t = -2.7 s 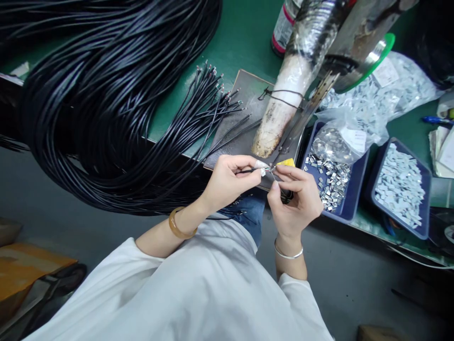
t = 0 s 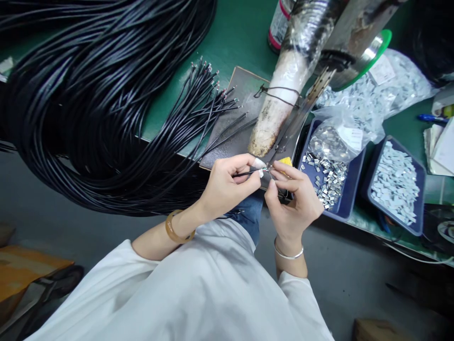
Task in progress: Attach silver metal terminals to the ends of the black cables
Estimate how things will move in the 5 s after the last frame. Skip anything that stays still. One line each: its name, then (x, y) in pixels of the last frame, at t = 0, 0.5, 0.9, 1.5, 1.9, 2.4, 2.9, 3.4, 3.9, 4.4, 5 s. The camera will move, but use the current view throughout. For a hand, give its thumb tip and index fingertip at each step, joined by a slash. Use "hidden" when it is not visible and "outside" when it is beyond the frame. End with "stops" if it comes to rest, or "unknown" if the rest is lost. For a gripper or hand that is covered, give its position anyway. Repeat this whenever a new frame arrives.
black cable: (245, 172) (246, 173) (246, 176) (247, 175) (252, 185) (248, 185) (252, 190) (241, 184) (244, 171) (246, 169) (244, 172)
silver metal terminal: (268, 169) (269, 168) (270, 171) (269, 171) (275, 182) (266, 179) (269, 181) (264, 184) (269, 172) stops
thin silver solder wire: (286, 144) (287, 144) (286, 146) (286, 146) (286, 148) (285, 152) (293, 153) (304, 146) (307, 136) stops
left hand: (261, 175)/(263, 174) (261, 175)/(263, 174) (261, 178)/(264, 179) (258, 176)/(268, 175) (263, 187)/(265, 188) (258, 190)/(265, 191) (256, 192)/(269, 185) (257, 184)/(258, 183) (264, 175)/(260, 172) (263, 169)/(262, 171) (262, 173)/(261, 175)
right hand: (269, 183)/(271, 184) (270, 184)/(272, 185) (271, 185)/(273, 186) (268, 184)/(270, 186) (278, 182)/(282, 184) (263, 191)/(263, 192) (268, 188)/(265, 193) (270, 183)/(264, 187) (273, 185)/(276, 187) (269, 181)/(271, 183) (269, 180)/(270, 184)

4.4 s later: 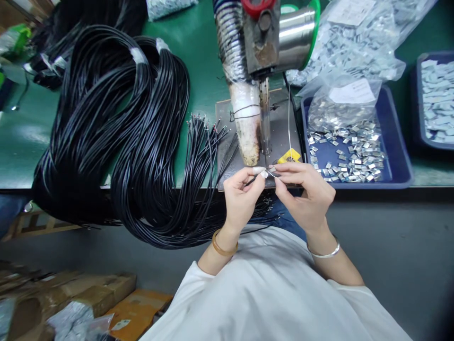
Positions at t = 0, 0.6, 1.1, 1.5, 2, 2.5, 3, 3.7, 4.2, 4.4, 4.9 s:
black cable: (252, 178) (253, 181) (240, 187) (208, 243) hidden hidden hidden hidden hidden hidden hidden
black cable: hidden hidden hidden (149, 140) (274, 197) (264, 195) (277, 191) (256, 195) (257, 195) (256, 192) (254, 185)
silver metal terminal: (270, 170) (272, 172) (247, 182) hidden hidden hidden hidden hidden hidden hidden hidden
silver metal terminal: hidden hidden hidden (340, 155) (310, 186) (283, 185) (282, 187) (276, 185) (287, 175) (281, 186) (272, 176)
thin silver solder wire: (289, 126) (288, 126) (338, 114) (322, 107) (295, 140) (286, 148) (283, 148) (276, 149) (284, 145) (279, 149) (279, 144)
left hand: (266, 172)/(267, 174) (268, 176)/(268, 177) (248, 187)/(247, 182) (185, 164)/(184, 170) (298, 200)/(297, 203) (284, 191)/(285, 192) (276, 191)/(283, 190) (274, 193)/(274, 196) (276, 195)/(273, 194) (274, 193)/(271, 195) (272, 183)/(271, 183)
right hand: (277, 180)/(276, 182) (276, 180)/(276, 183) (363, 162)/(365, 161) (344, 161)/(346, 160) (311, 179)/(323, 185) (285, 187)/(284, 188) (285, 188)/(281, 187) (283, 186)/(278, 184) (299, 179)/(292, 180) (284, 192)/(283, 194) (279, 187)/(278, 189)

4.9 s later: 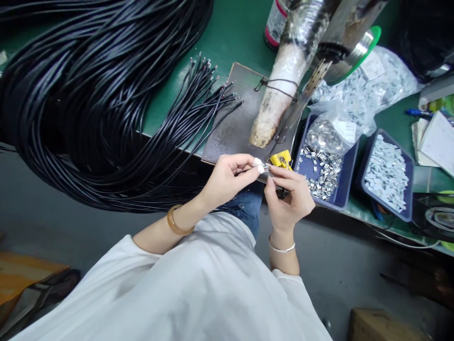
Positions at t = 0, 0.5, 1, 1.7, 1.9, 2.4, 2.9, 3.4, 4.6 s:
thin silver solder wire: (289, 139) (287, 140) (288, 139) (287, 139) (287, 139) (287, 139) (289, 138) (290, 138) (298, 146)
left hand: (267, 172)/(265, 173) (269, 162)/(267, 163) (266, 165)/(265, 166) (264, 164)/(267, 167) (266, 166)/(265, 167) (267, 164)/(265, 166) (267, 164)/(265, 166) (264, 166)/(266, 168) (264, 169)/(260, 177)
right hand: (267, 179)/(269, 180) (270, 168)/(272, 169) (271, 171)/(273, 173) (270, 169)/(271, 169) (270, 169)/(270, 169) (270, 168)/(271, 167) (270, 169)/(273, 169) (268, 171)/(270, 171) (295, 180)/(301, 177)

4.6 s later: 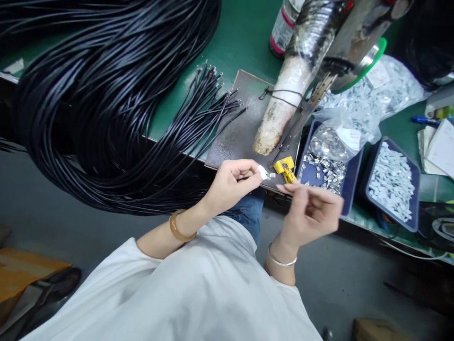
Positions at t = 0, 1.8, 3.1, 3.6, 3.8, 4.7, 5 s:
black cable: (254, 174) (245, 217) hidden hidden hidden hidden hidden
black cable: hidden hidden (249, 186) (258, 184) (256, 184) (260, 189) (262, 187)
silver metal terminal: (272, 175) (261, 221) hidden hidden hidden hidden hidden
silver metal terminal: hidden hidden (311, 186) (278, 179) (277, 179) stops
thin silver solder wire: (302, 154) (350, 178) (310, 147) (290, 152) stops
left hand: (267, 176)/(263, 184) (251, 220)/(253, 222) (259, 190)/(263, 185) (276, 189)/(272, 189) (276, 189)/(273, 187) (270, 189)/(272, 191) (268, 186)/(271, 190)
right hand: (298, 188)/(304, 185) (301, 189)/(305, 190) (314, 189)/(317, 194) (277, 183)/(277, 182) (277, 183)/(276, 181) stops

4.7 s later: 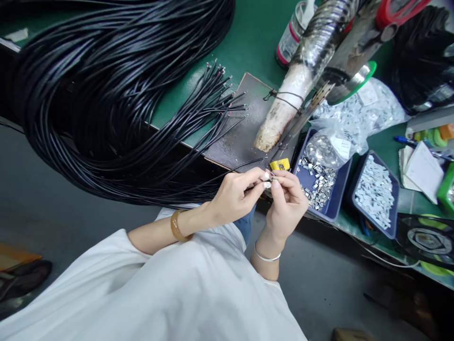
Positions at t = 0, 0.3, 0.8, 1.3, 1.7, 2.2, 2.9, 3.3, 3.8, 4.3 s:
black cable: (257, 184) (259, 182) (259, 183) (265, 188) (253, 177) (251, 172) (251, 165) stops
silver metal terminal: (273, 177) (272, 179) (273, 182) (272, 187) (280, 175) (274, 176) (271, 163) stops
left hand: (267, 184)/(268, 187) (265, 182)/(268, 186) (266, 184)/(270, 186) (265, 186)/(270, 193) (273, 183)/(266, 181) (268, 176)/(264, 177) (266, 168)/(264, 170) (267, 164)/(267, 168) (267, 167)/(268, 169) (263, 166)/(263, 173)
right hand: (272, 179)/(272, 180) (273, 181)/(270, 179) (271, 182)/(270, 185) (270, 186)/(269, 188) (285, 183)/(280, 181) (274, 184)/(276, 182) (269, 176)/(271, 177) (268, 173)/(270, 174) (269, 172)/(270, 170) (268, 175)/(271, 177)

